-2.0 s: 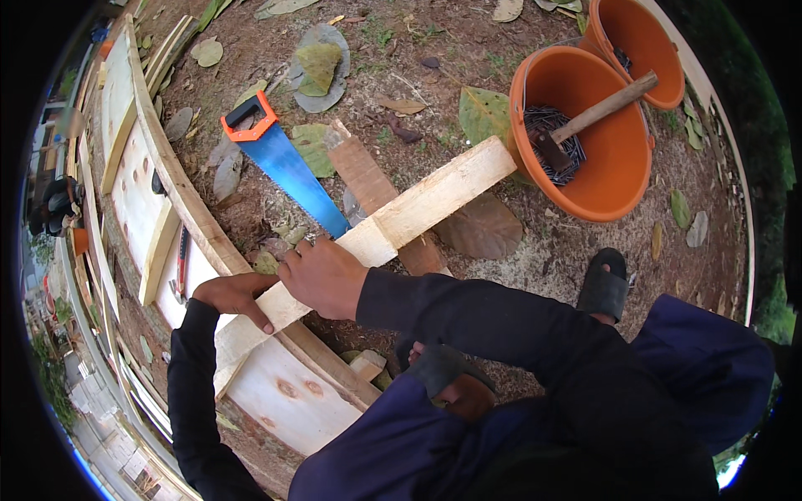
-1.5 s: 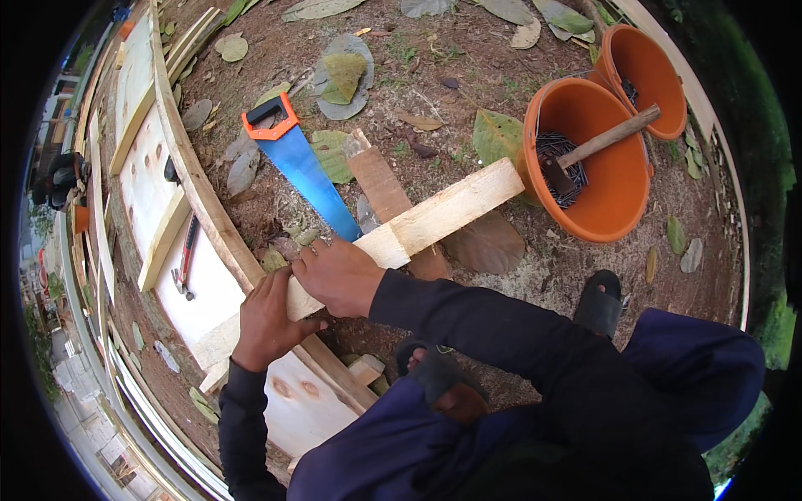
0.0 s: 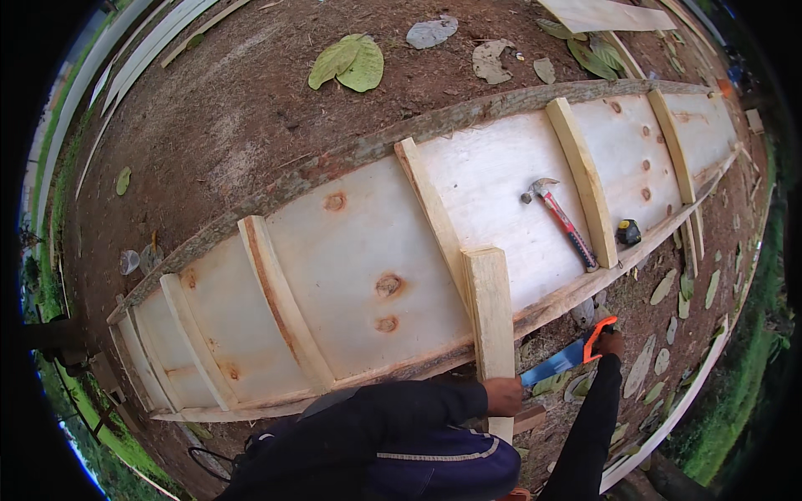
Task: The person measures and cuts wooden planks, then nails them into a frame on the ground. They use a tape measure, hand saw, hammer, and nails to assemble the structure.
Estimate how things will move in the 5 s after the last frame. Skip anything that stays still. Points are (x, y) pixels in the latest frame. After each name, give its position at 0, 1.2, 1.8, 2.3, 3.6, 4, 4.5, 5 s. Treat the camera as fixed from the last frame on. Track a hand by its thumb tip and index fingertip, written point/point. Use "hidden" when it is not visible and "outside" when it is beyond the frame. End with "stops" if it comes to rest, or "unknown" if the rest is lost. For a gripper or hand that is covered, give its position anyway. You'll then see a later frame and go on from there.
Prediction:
hand saw with orange handle: (570, 357) outside (482, 461) (470, 473) (473, 460) (469, 467) (464, 472) (456, 488)
shorter pale wooden plank: (494, 341) (490, 349) (503, 342) (509, 344) (503, 350) (505, 348) (514, 348) (500, 347)
left hand: (506, 405)/(504, 400) (481, 384)/(514, 387) (487, 387)/(528, 372) (488, 390)/(528, 384) (493, 392)/(518, 393) (492, 388)/(516, 390) (494, 389)/(519, 390) (485, 389)/(513, 392)
right hand: (604, 334)/(609, 336) outside (435, 469)/(452, 469) (433, 477)/(450, 478) (434, 464)/(450, 466) (430, 469)/(446, 471) (411, 478)/(429, 479) (396, 497)/(414, 496)

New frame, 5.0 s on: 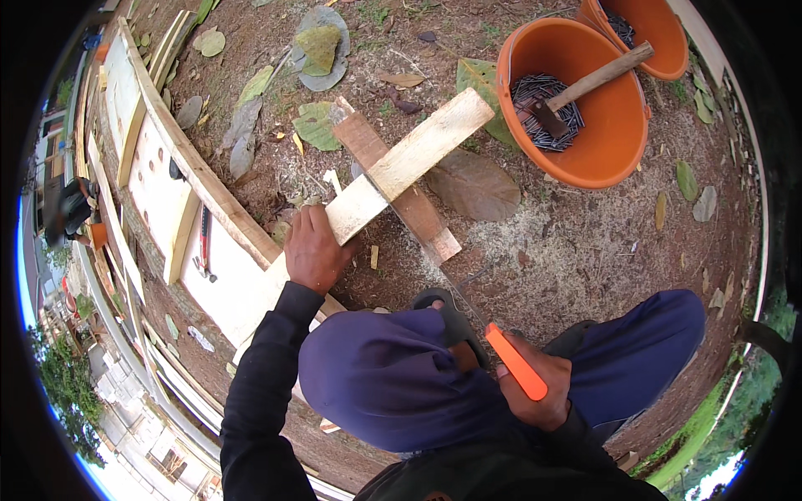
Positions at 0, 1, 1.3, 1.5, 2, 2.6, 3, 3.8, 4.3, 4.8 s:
hand saw with orange handle: (454, 288) (423, 243) (416, 233) (409, 221) (400, 201) (429, 207) (423, 211) (475, 221) (503, 210) (540, 203)
shorter pale wooden plank: (298, 257) (296, 255) (292, 251) (297, 247) (292, 244) (240, 207) stops
longer pale wooden plank: (402, 165) (402, 165) (402, 165) (402, 165) (402, 165) (402, 165) (329, 225) (343, 227) (357, 205) (359, 199)
left hand: (350, 241)/(324, 218) (347, 240)/(322, 217) (345, 233)/(319, 215) (346, 233)/(320, 215) (346, 230)/(318, 214) (298, 173)/(249, 142) (344, 185)/(335, 205) (356, 182)/(346, 209) (373, 156)/(354, 174) (379, 152)/(356, 165)
right hand: (498, 367)/(504, 334) (469, 313)/(470, 281) (459, 303)/(460, 271) (445, 287)/(443, 253) (439, 253)/(437, 218) (478, 287)/(481, 252) (483, 300)/(485, 261) (520, 329)/(525, 290) (542, 316)/(550, 279) (565, 314)/(576, 281)

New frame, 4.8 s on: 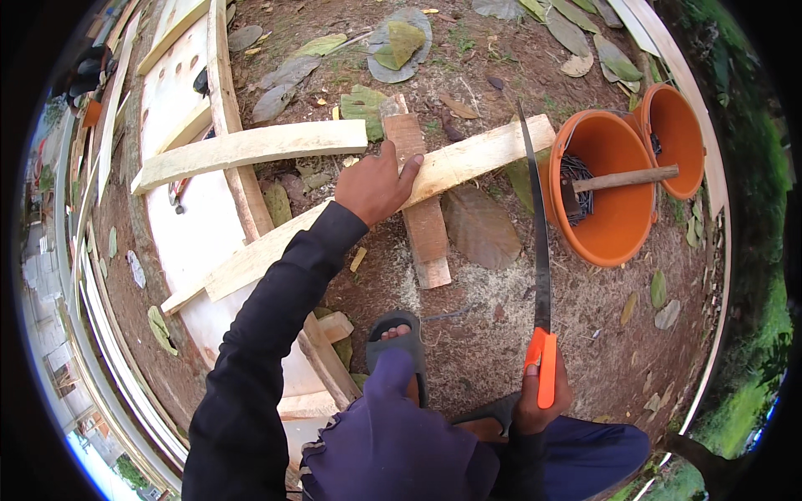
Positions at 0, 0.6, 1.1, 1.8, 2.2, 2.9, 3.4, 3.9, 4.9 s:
hand saw with orange handle: (543, 263) (505, 291) (506, 285) (506, 285) (506, 293) (556, 371) (516, 317) (453, 257) (465, 293)
longer pale wooden plank: (373, 195) (357, 207) (352, 211) (365, 233) (360, 227) (340, 218) (353, 217) (368, 224) (367, 218)
reddish-brown wood block: (421, 208) (421, 208) (416, 214) (408, 241) stops
left hand: (417, 160)/(384, 162) (403, 219)/(376, 158) (383, 226)/(366, 181) (360, 257)/(349, 212) (365, 230)/(343, 206) (280, 252)/(260, 230) (273, 259)/(267, 243) (281, 232)/(279, 236) (286, 243)/(283, 235)
right hand: (534, 370)/(552, 343) (466, 376)/(498, 348) (413, 260)/(448, 224) (404, 293)/(435, 255) (462, 370)/(477, 349) (548, 413)/(568, 378) (529, 396)/(541, 358) (477, 340)/(488, 306) (477, 368)/(492, 330)

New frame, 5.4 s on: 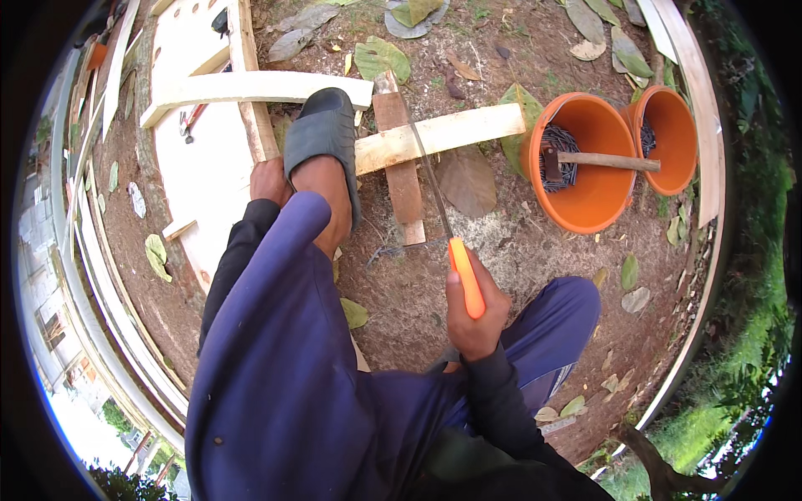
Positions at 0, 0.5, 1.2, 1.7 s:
hand saw with orange handle: (440, 207) (432, 176) (425, 156) (441, 211)
right hand: (452, 277)/(467, 246) (448, 247)/(459, 220) (439, 231)/(451, 205) (454, 267)/(465, 240)

